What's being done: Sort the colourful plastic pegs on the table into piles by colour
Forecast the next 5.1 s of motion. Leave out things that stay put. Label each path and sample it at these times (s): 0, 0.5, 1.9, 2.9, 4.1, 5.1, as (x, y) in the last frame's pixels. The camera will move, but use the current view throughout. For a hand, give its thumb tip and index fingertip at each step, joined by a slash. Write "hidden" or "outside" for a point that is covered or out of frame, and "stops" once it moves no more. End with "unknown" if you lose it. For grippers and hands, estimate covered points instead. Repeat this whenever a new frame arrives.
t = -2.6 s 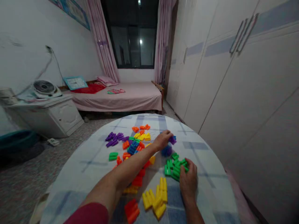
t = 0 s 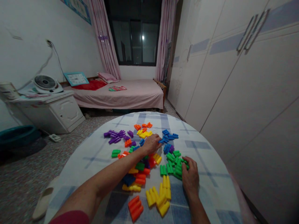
blue peg: (142, 142) hidden hidden (166, 149) (161, 143) (161, 143)
blue peg: hidden hidden hidden (138, 153) (138, 153) (145, 154)
left hand: (161, 144)/(162, 142) (156, 137)/(155, 135) (150, 136)/(150, 133) (168, 152)/(168, 148) (156, 174)/(160, 168) (142, 158)/(143, 153)

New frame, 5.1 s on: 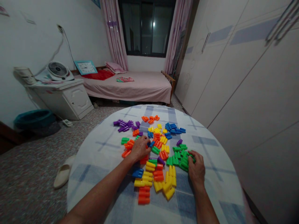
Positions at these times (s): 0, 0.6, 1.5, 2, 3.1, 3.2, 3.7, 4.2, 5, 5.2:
orange peg: hidden hidden hidden (171, 153) (182, 153) stops
blue peg: (152, 144) (152, 145) (155, 149) (151, 144) (148, 152) (148, 152) (148, 152) (148, 152) (147, 149) (153, 148)
blue peg: (150, 135) (150, 135) (150, 135) (150, 135) (151, 135) (149, 133) (150, 136) (161, 127) hidden hidden
left hand: (149, 147)/(150, 144) (153, 147)/(155, 140) (158, 151)/(160, 148) (154, 145)/(156, 143) (148, 134)/(146, 131) (151, 133)/(148, 132) (148, 138)/(150, 136) (164, 131)/(163, 126) (149, 152)/(148, 148) (157, 143)/(155, 143)
right hand: (190, 157)/(188, 153) (190, 157)/(188, 153) (168, 158)/(170, 149) (172, 156)/(171, 153) (183, 155)/(183, 152) stops

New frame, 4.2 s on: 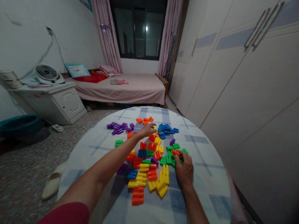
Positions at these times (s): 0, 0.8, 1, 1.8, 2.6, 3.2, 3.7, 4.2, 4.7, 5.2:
blue peg: (142, 153) (142, 151) (148, 149) (162, 137) stops
left hand: (157, 131)/(157, 127) (143, 153)/(142, 149) (151, 144)/(149, 144) (156, 131)/(155, 127) (158, 138)/(159, 135) (154, 139)/(154, 136) (153, 139)/(154, 137) (145, 119)/(144, 121) (141, 136)/(141, 134) (142, 147)/(146, 138)

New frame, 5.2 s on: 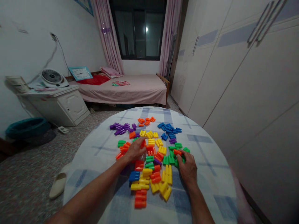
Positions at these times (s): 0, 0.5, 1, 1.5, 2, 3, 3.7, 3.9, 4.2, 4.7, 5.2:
orange peg: (178, 152) (178, 152) (177, 152) (179, 154) (184, 154) stops
bunch of yellow pegs: (149, 134) (149, 134) (149, 134) (149, 134) (149, 134) (149, 134) (149, 134) (149, 134) (149, 134) (149, 134) (155, 135)
orange peg: (143, 144) (152, 149) (151, 143) (148, 141) (147, 140) (145, 129) (145, 125) stops
left hand: (145, 147)/(148, 138) (154, 153)/(153, 146) (151, 143)/(154, 139) (150, 143)/(151, 139) (152, 153)/(153, 150) (143, 129)/(144, 126) (138, 138)/(138, 136) (140, 137)/(138, 135) (136, 134)/(135, 133) (151, 136)/(149, 131) (158, 138)/(158, 133)

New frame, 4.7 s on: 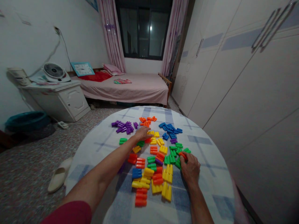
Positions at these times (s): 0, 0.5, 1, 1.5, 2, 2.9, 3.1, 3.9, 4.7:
bunch of yellow pegs: (154, 134) (157, 135) (153, 129) (110, 153) (112, 153) (108, 155) stops
green peg: (141, 144) (141, 144) (141, 144) (141, 144) (141, 144) (146, 138) (155, 139) hidden (158, 141)
left hand: (152, 136)/(150, 130) (159, 138)/(159, 132) (154, 132)/(154, 127) (114, 152)/(114, 146) (118, 151)/(119, 143) (145, 139)/(147, 137) (153, 140)/(156, 137) (166, 154)/(166, 142) (158, 145)/(162, 139)

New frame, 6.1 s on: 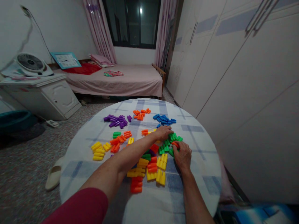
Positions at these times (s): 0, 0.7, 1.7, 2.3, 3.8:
purple peg: (168, 131) (170, 130) (126, 124) hidden hidden
purple peg: (153, 152) (153, 152) (153, 152) (153, 154) (129, 130)
left hand: (167, 135)/(173, 134) (168, 134)/(171, 131) (131, 127)/(134, 122) (152, 153)/(154, 152) (128, 132)/(128, 130)

